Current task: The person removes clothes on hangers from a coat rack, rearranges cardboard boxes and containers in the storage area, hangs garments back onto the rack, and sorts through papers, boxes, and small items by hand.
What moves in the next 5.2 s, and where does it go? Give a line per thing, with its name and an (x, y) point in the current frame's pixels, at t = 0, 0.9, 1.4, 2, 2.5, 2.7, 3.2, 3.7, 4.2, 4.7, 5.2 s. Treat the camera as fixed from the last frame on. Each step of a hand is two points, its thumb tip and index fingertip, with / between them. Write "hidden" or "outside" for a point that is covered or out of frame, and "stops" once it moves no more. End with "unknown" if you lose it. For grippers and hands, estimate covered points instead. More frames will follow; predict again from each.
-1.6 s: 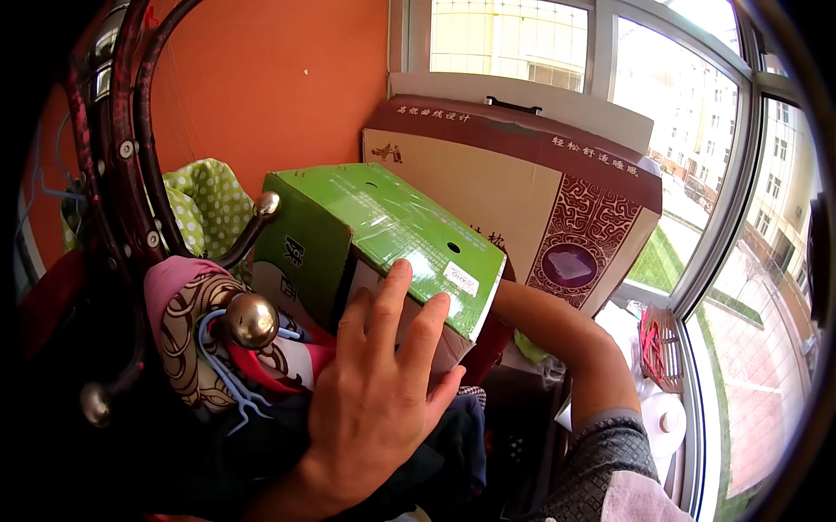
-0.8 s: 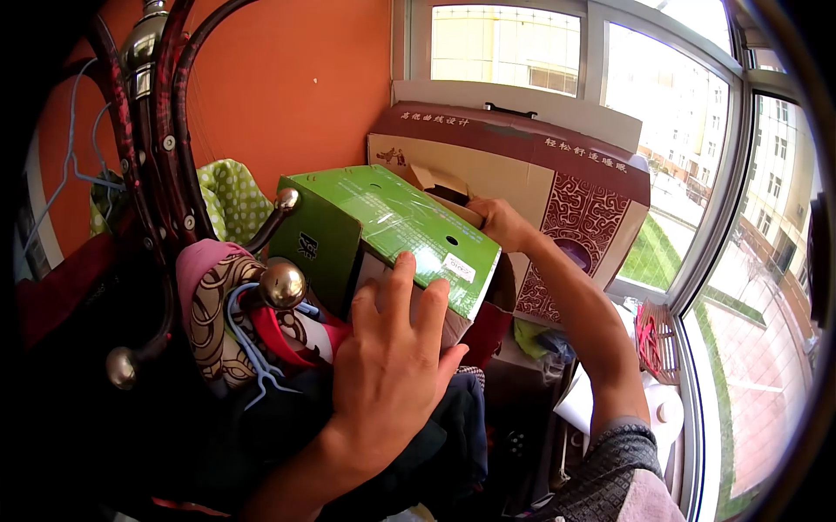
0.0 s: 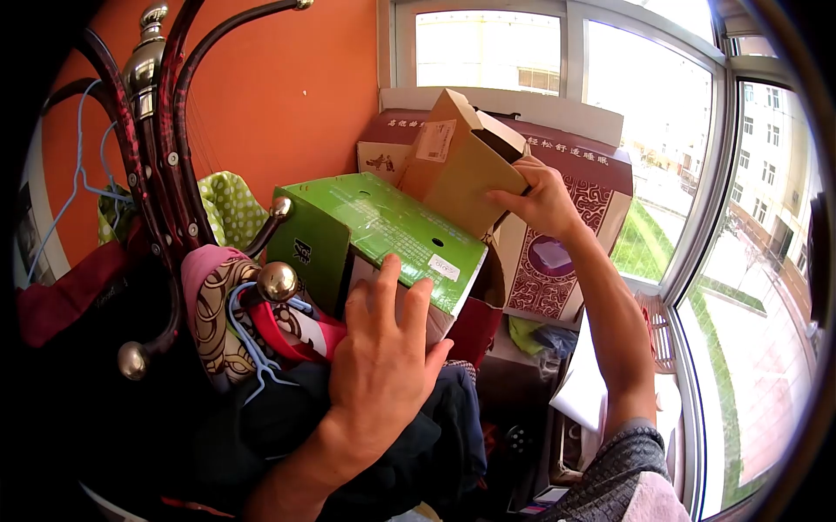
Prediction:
green and white fruit carton: (372, 254) (372, 250) (369, 259) (373, 292) stops
small brown cardboard box with shipping label: (460, 163) (589, 144) (667, 382) (548, 497) outside outside outside outside outside outside outside
left hand: (440, 347)/(426, 284) (435, 346)/(421, 282) (456, 355)/(420, 284) (521, 496)/(471, 401) outside/(360, 509) outside outside/(448, 504) outside (415, 517)/outside (416, 519)/(424, 519) outside/(414, 520)
right hand: (493, 202)/(499, 190) (657, 212)/(668, 188) (637, 457)/(644, 451) outside outside outside outside outside outside outside outside

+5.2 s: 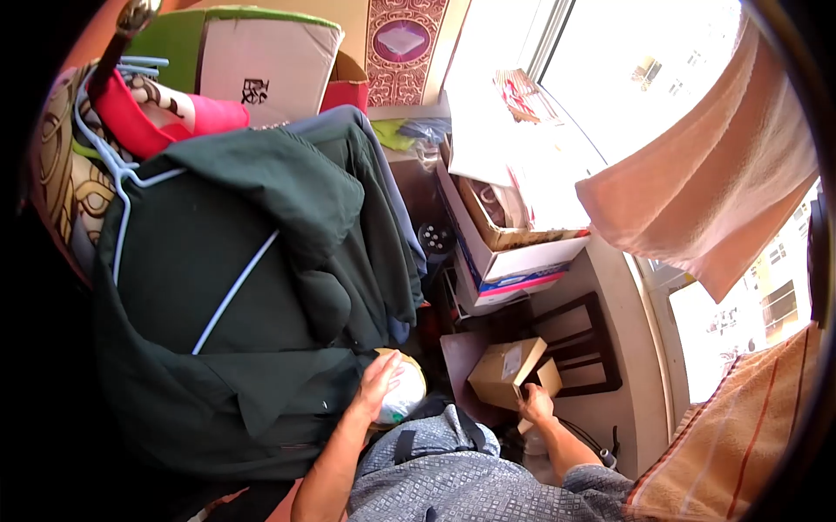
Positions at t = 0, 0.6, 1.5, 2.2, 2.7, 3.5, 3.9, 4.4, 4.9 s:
green and white fruit carton: (242, 65) (242, 65) (217, 90) (261, 77) (284, 7) (277, 27) (275, 12) (249, 30) (233, 56)
left hand: (396, 355)/(399, 354) (420, 361)/(410, 331) (247, 192)/(200, 154) (252, 80)/(231, 66) (225, 171)/(213, 150) (280, 90)/(262, 97) (309, 123)/(267, 112) (294, 149)/(253, 131) (301, 135)/(249, 133)
right hand: (518, 402)/(526, 388) (449, 258)/(456, 241) (179, 62)/(156, 42) (222, 56)/(189, 37) (258, 47)/(217, 26) (237, 46)/(192, 29) (255, 35)/(212, 27) (193, 51)/(165, 20) (160, 29)/(135, 24)

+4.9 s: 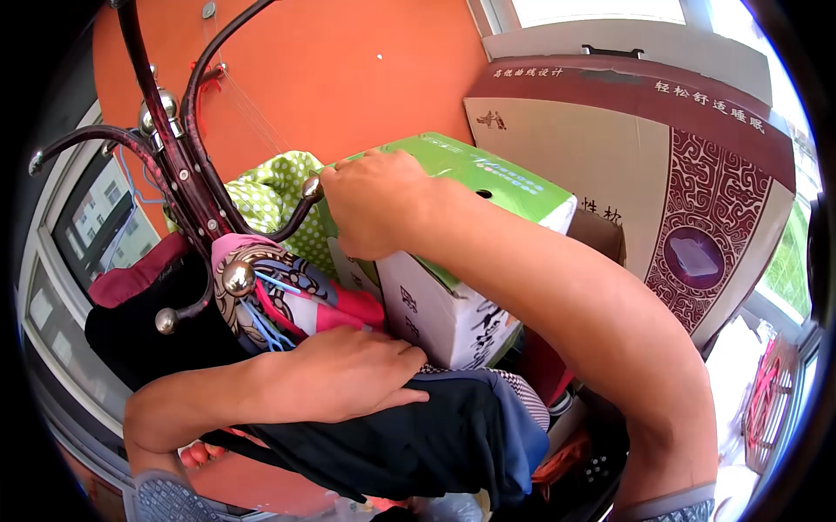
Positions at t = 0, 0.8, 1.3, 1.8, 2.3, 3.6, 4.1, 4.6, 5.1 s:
green and white fruit carton: (451, 261) (387, 253) (369, 249) (330, 282) stops
green polka-dot shirt on a hanger: (277, 202) (277, 202) (277, 202) (277, 202) (206, 198) (237, 283) (189, 269) (95, 341) (94, 389)
black top with pink collar on a hanger: (150, 320) (150, 320) (150, 320) (150, 320) (150, 320) (164, 382) (165, 431) (151, 414) (153, 455)
left hand: (419, 403)/(402, 366) (420, 402)/(390, 363) (123, 452)/(143, 442) (135, 291)/(145, 281) (153, 245)/(163, 233) (140, 256)/(149, 239) (99, 243)/(108, 224) (59, 327)/(60, 302) (73, 398)/(73, 381)
right hand: (365, 222)/(353, 186) (366, 280)/(364, 191) (378, 277)/(375, 197) (325, 321)/(316, 263) (294, 408)/(276, 386) (83, 247)/(91, 256) (98, 354)/(100, 336) (123, 451)/(108, 431) (102, 473)/(101, 461)

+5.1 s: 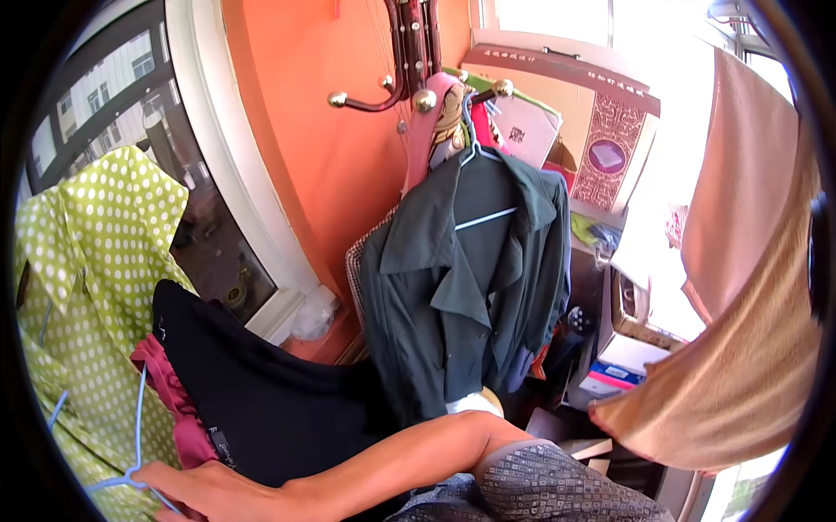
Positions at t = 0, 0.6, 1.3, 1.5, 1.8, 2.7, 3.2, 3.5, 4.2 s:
green polka-dot shirt on a hanger: (98, 313) (129, 438) (158, 429) (149, 421) (221, 421) (159, 450) (119, 419) (93, 427) (197, 411)
black top with pink collar on a hanger: (261, 398) (308, 388) (541, 465) (601, 493) (624, 486) (496, 284) (460, 296) (441, 288) (529, 295)
right hand: outside/(148, 499) (248, 470)/(226, 436) unknown

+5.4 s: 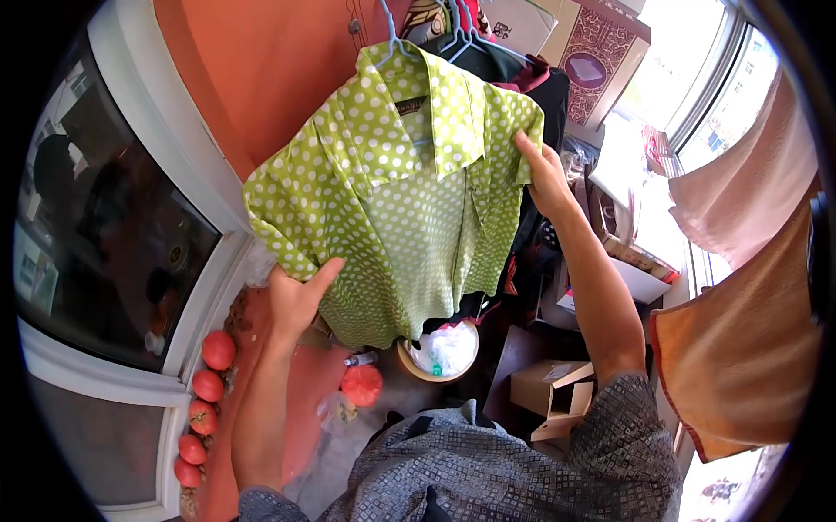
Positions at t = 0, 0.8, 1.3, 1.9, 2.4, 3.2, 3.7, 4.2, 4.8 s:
green polka-dot shirt on a hanger: (398, 196) (413, 198) (411, 192) (409, 190) (436, 202) (485, 219) (515, 129) stops
white plastic bag: (441, 348) (441, 348) (441, 348) (441, 348) (441, 348) (450, 335) (446, 342) (453, 347) (471, 331)
left hand: (337, 263)/(324, 238) (392, 300)/(375, 285) (453, 322)/(447, 312) (438, 304)/(429, 288) (459, 296)/(442, 288) (432, 320)/(431, 308) (426, 309)/(437, 300) (443, 333)/(444, 319) (457, 347)/(465, 331)
right hand: (517, 137)/(501, 142) (503, 269)/(533, 255) (454, 283)/(477, 249) (448, 254)/(462, 234) (433, 363)/(445, 337) (450, 338)/(456, 328) (458, 321)/(468, 321) (466, 333)/(481, 336) (510, 308)/(524, 313)

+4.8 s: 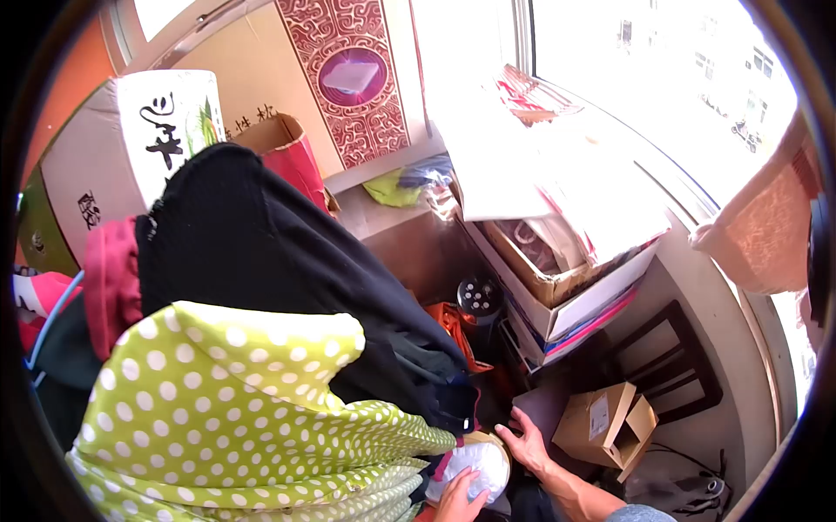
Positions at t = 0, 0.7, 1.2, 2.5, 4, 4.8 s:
large beige and maroon pillow box: (300, 91) (269, 78) hidden (281, 74) (289, 83) hidden
round white plastic cover with knob: hidden (595, 141) (595, 141) (595, 141) (586, 151) (516, 368)
left hand: (476, 495)/(470, 475) (457, 472)/(445, 454) unknown
right hand: (496, 429)/(515, 407) (354, 19)/outside unknown

